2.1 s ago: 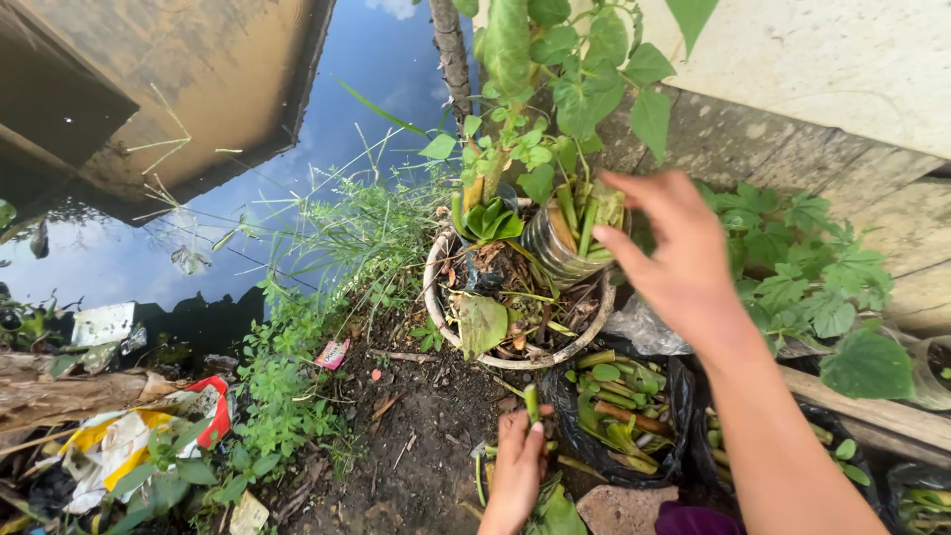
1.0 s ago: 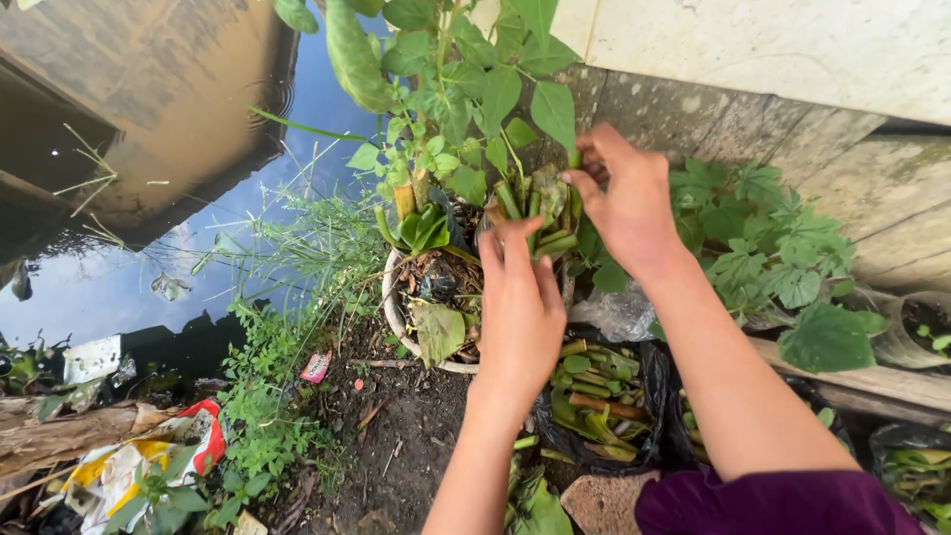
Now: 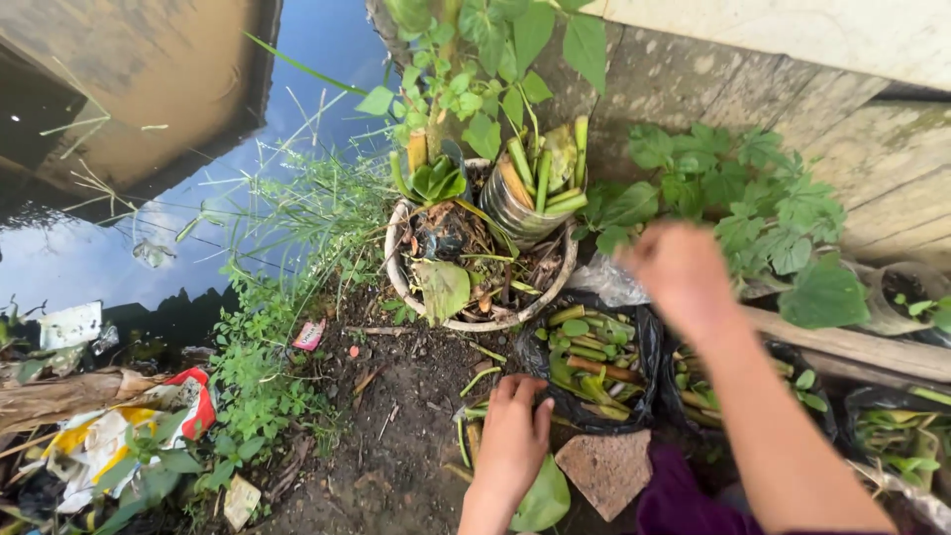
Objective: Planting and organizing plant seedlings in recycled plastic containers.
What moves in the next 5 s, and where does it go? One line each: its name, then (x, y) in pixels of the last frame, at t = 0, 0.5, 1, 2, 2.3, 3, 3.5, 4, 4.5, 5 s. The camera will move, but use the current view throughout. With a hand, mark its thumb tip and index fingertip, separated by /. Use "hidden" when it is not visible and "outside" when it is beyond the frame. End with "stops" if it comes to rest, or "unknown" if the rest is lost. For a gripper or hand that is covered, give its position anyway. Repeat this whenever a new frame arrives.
clear plastic bag of soil: (609, 281) (610, 253) (644, 301) (545, 398) (528, 381) (527, 387) (519, 407) (517, 404) (512, 396) (507, 400)
left hand: (547, 403)/(540, 386) (562, 361)/(562, 345) (540, 330)/(591, 299) (472, 350)/(452, 317) (447, 345)/(449, 321) (482, 364)/(478, 334) (465, 375)/(493, 365) (472, 372)/(490, 367) (480, 373)/(487, 362) (461, 372)/(479, 360)
right hand: (613, 255)/(632, 267) (649, 258)/(639, 254) (751, 255)/(741, 253) (591, 413)/(568, 392) (585, 375)/(569, 340) (539, 407)/(522, 388) (515, 431)/(511, 416) (515, 419)/(513, 418) (501, 401)/(503, 382) (517, 403)/(517, 388)

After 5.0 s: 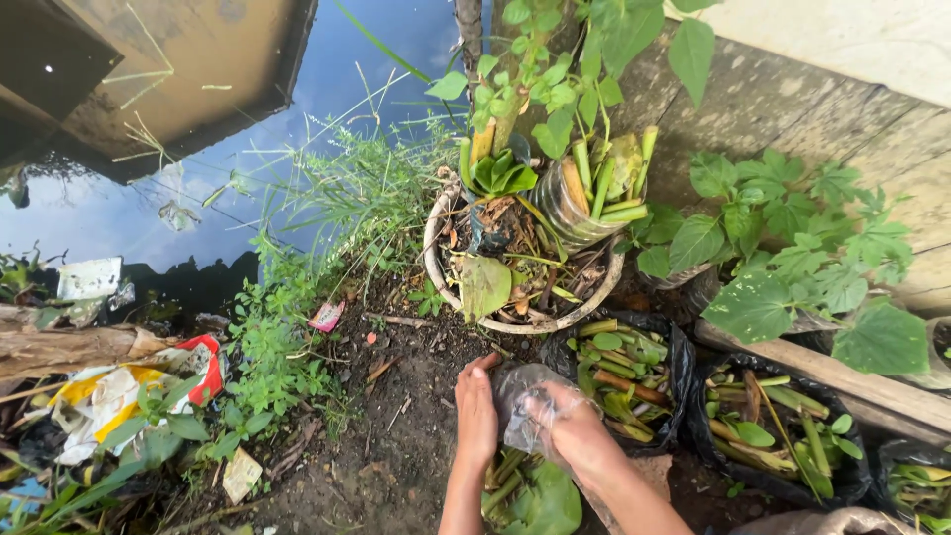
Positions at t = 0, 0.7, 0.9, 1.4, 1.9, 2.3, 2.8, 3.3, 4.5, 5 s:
clear plastic bag of soil: (528, 404) (424, 316) stops
dark clump of soil: hidden (646, 377) (693, 344) (768, 182) (637, 120) (616, 138) (615, 140) hidden hidden hidden
left hand: (476, 371)/(492, 359) (608, 268)/(614, 234) (680, 179)/(723, 123) (633, 173)/(629, 155) (616, 214)/(638, 166) (609, 201)/(625, 174) (595, 197)/(621, 153) (587, 183)/(593, 148) (635, 206)/(571, 140) (634, 205)/(583, 130)
right hand: (531, 407)/(529, 392) (647, 371)/(631, 369) (700, 338)/(681, 330) (767, 168)/(741, 174) (620, 118)/(617, 131) (611, 150)/(611, 130) (636, 149)/(616, 123) (621, 193)/(620, 145) (653, 136)/(649, 97) (657, 149)/(646, 107)

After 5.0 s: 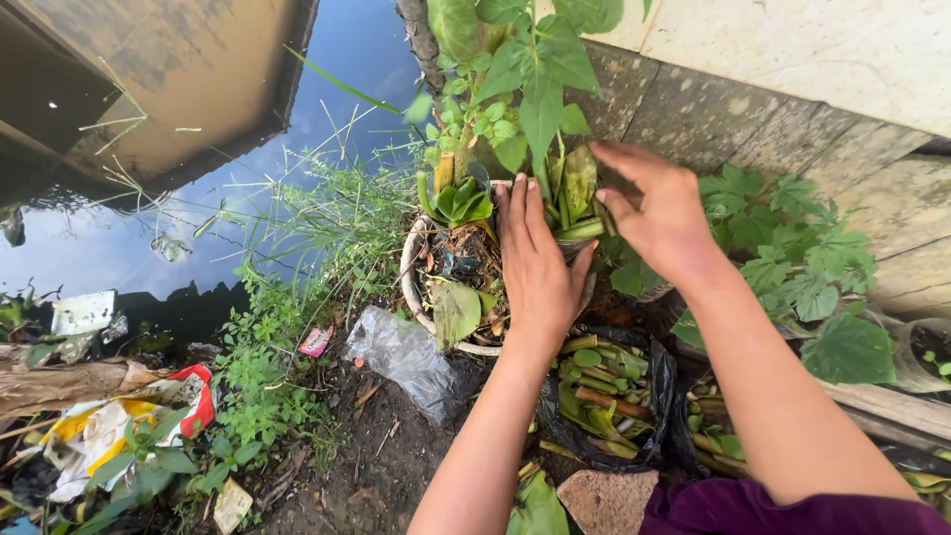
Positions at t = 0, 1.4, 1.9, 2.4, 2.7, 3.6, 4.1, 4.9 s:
clear plastic bag of soil: (407, 361) (407, 361) (407, 361) (418, 364) (420, 370) (368, 482) (399, 430) (416, 470)
bunch of cut green stalks: (493, 466) (493, 466) (493, 466) (493, 466) (493, 466) (493, 466) (452, 470) (539, 418)
left hand: (592, 243)/(530, 179) (753, 405)/(671, 326) (673, 499)/(670, 482) (425, 365)/(399, 373) (421, 379)/(412, 366) (369, 477)/(367, 470) (403, 450)/(379, 432) (560, 337)/(565, 324)
right hand: (605, 192)/(590, 155) (653, 216)/(651, 197) (627, 313)/(629, 302) (624, 405)/(620, 396) (627, 337)/(612, 322) (507, 474)/(470, 430) (481, 459)/(457, 441) (527, 447)/(517, 413)

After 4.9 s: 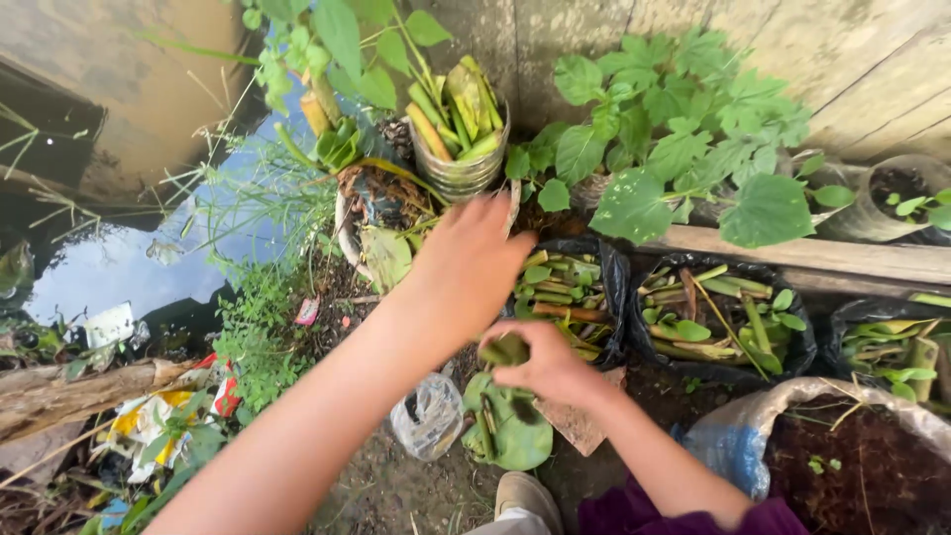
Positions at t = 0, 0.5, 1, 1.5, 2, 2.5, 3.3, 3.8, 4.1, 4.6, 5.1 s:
bunch of cut green stalks: (504, 351) (613, 258) (586, 165) hidden hidden hidden hidden hidden hidden hidden hidden
broad green leaf with stalk scraps: (508, 422) (508, 422) (508, 422) (508, 422) (508, 422) (508, 422) (508, 422) (508, 422) (508, 422) (515, 375) (495, 376)
left hand: (493, 268)/(499, 254) (541, 138)/(539, 119) (564, 72)/(568, 67) (556, 85)/(568, 77) (555, 83)/(560, 84) (552, 99)/(556, 85) (556, 107)/(560, 84) (565, 77)/(579, 56) unknown
right hand: (496, 379)/(484, 349) (591, 250)/(609, 221) (558, 188)/(576, 155) (543, 169)/(541, 148) (537, 178)/(551, 136) (559, 203)/(559, 158) (551, 167)/(541, 151) (551, 218)/(551, 208) (520, 352)/(520, 349) (490, 409)/(443, 380) (492, 415)/(464, 402)

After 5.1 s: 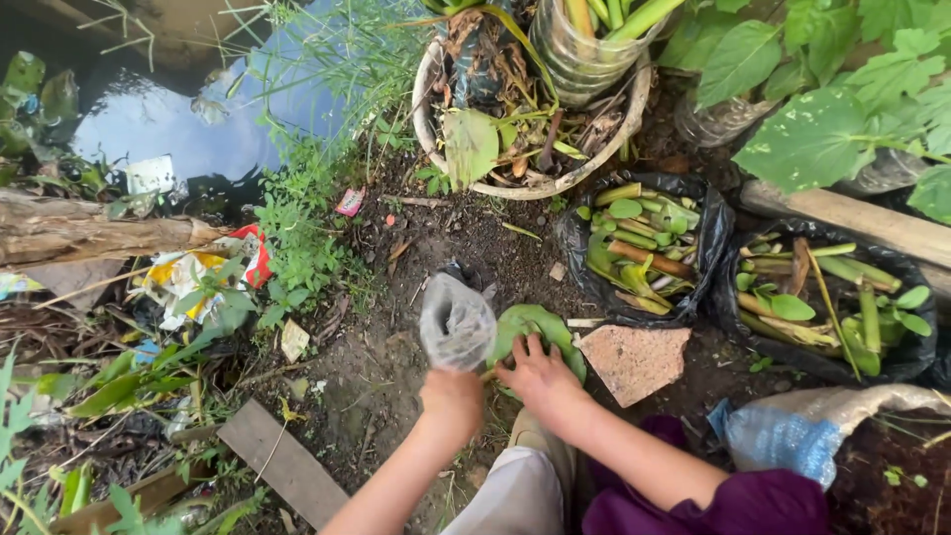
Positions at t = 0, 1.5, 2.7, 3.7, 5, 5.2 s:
broad green leaf with stalk scraps: (535, 342) (601, 298) outside outside (738, 62) (729, 62)
left hand: (469, 405)/(465, 390) (603, 339)/(588, 207) (728, 95)/(735, 66) (662, 159)/(667, 113) (661, 151)/(695, 83) (661, 149)/(695, 81)
right hand: (530, 385)/(500, 364) (630, 315)/(608, 261) outside (742, 37)/outside (704, 62)/(693, 61) (695, 99)/(688, 108)

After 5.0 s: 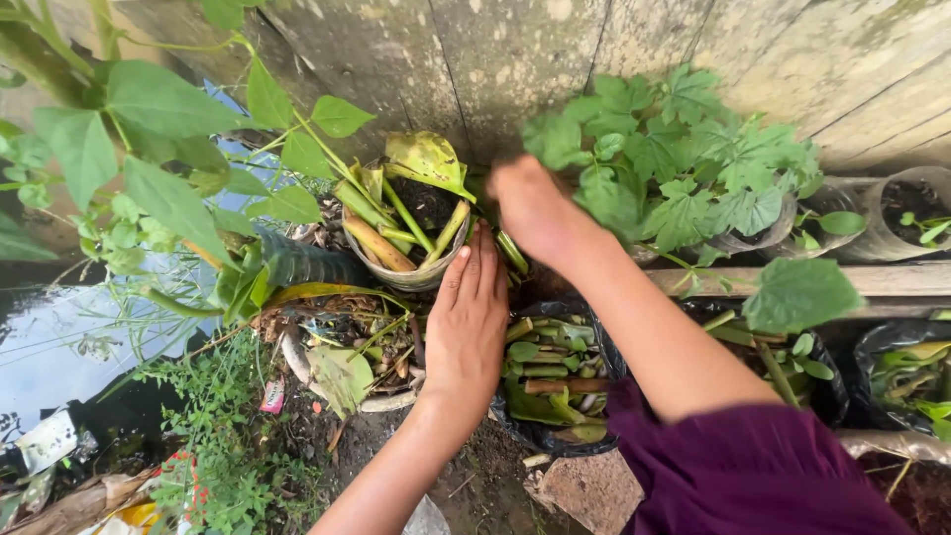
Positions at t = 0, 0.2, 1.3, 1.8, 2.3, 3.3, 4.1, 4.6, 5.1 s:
broad green leaf with stalk scraps: (502, 223) (501, 217) (510, 240) (485, 211) (499, 258) hidden hidden hidden hidden
left hand: (486, 303)/(485, 239) (485, 303)/(484, 238) (486, 294)/(493, 233) (491, 358)/(501, 295) (491, 333)/(492, 269) (511, 323)/(493, 264) (508, 328)/(497, 273) (501, 332)/(487, 279) (500, 334)/(485, 282)
right hand: (501, 196)/(493, 195) (514, 220)/(514, 226) (491, 198)/(489, 198) (498, 292)/(508, 288) (490, 220)/(472, 190) (520, 263)/(520, 256) (508, 227)/(496, 206) (523, 239)/(507, 222) (509, 265)/(515, 255)

